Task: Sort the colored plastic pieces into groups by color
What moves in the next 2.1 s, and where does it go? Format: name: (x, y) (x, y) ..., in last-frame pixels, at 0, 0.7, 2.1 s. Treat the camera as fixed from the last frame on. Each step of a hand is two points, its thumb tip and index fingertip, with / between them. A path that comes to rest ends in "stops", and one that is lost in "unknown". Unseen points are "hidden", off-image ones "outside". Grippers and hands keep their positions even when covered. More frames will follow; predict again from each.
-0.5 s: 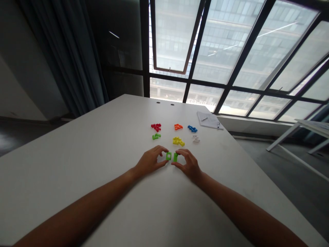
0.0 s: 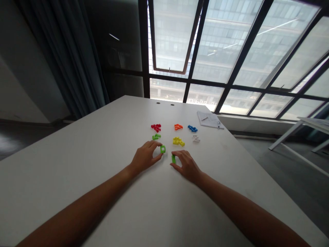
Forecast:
green square plastic piece: (163, 149) (156, 144) (157, 142)
left hand: (161, 154)/(161, 147) (155, 151)/(156, 146) (166, 156)/(165, 154)
right hand: (171, 164)/(171, 154) (172, 165)/(169, 157) (177, 157)/(175, 150)

